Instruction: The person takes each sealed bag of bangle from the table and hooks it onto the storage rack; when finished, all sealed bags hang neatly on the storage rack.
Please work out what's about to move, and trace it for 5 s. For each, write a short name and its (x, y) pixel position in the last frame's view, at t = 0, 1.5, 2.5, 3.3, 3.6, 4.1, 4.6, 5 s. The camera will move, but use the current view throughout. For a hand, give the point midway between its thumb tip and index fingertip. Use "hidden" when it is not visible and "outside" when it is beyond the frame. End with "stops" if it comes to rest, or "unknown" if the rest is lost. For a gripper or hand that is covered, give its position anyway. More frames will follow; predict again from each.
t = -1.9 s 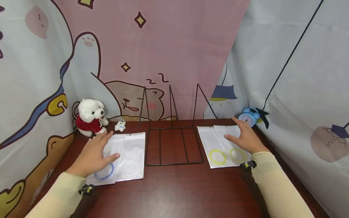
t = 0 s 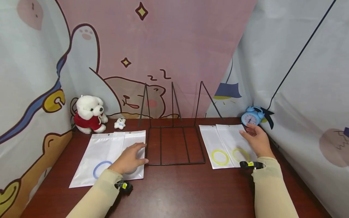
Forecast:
right hand: (248, 127) (253, 136) (255, 144) (256, 143) (256, 142) (255, 138) (252, 133) (251, 129)

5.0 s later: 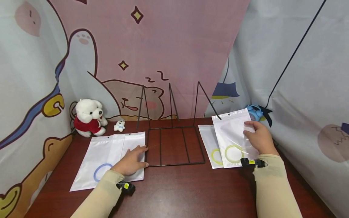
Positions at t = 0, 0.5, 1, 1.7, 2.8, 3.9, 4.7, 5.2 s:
white sealed bag with yellow bangle: (235, 139) (233, 139) (232, 137) (232, 135) (227, 140) (221, 136) (214, 135) (210, 135)
right hand: (250, 128) (248, 126) (245, 122) (245, 121) (241, 128) (237, 125) (233, 125) (228, 129)

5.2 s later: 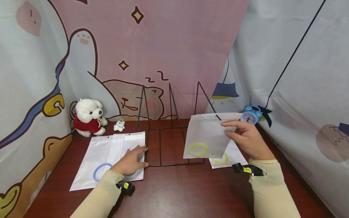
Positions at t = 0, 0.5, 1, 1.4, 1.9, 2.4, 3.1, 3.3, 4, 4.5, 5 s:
white sealed bag with yellow bangle: (209, 135) (208, 137) (210, 135) (210, 133) (210, 130) (208, 129) (206, 131) (206, 131) (207, 128) (208, 124) (207, 123)
right hand: (228, 130) (225, 133) (225, 130) (224, 128) (225, 124) (223, 126) (219, 135) (218, 136) (219, 134) (220, 130) (220, 127)

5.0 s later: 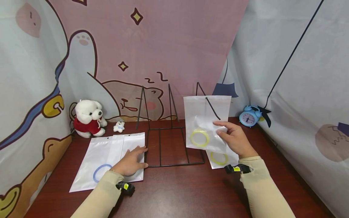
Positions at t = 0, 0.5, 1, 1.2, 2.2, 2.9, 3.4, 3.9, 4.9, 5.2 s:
white sealed bag with yellow bangle: (207, 123) (206, 121) (204, 121) (204, 120) (204, 120) (204, 117) (203, 112) (203, 110) (200, 106) (200, 106)
right hand: (220, 128) (217, 131) (215, 133) (214, 133) (213, 137) (215, 132) (217, 127) (217, 127) (229, 130) (233, 134)

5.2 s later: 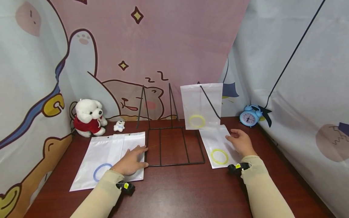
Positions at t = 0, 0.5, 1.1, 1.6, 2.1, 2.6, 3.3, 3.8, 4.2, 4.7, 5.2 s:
white sealed bag with yellow bangle: (218, 145) (218, 145) (218, 145) (219, 145) (221, 145) (222, 143) (226, 145) (228, 144) (230, 146) (233, 145) (231, 142)
right hand: (233, 134) (234, 140) (236, 142) (236, 142) (234, 140) (236, 136) (240, 131) (241, 131) (244, 128) (248, 124) (245, 121)

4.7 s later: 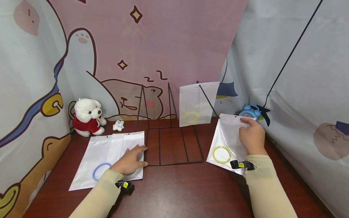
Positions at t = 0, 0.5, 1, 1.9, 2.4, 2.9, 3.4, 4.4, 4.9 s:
white sealed bag with yellow bangle: (232, 144) (229, 141) (226, 138) (216, 136) (211, 136) (205, 137) (196, 137) (188, 137) (188, 138)
right hand: (247, 123) (243, 120) (238, 121) (226, 129) (224, 138) (221, 140) (213, 139) (205, 137) (203, 136)

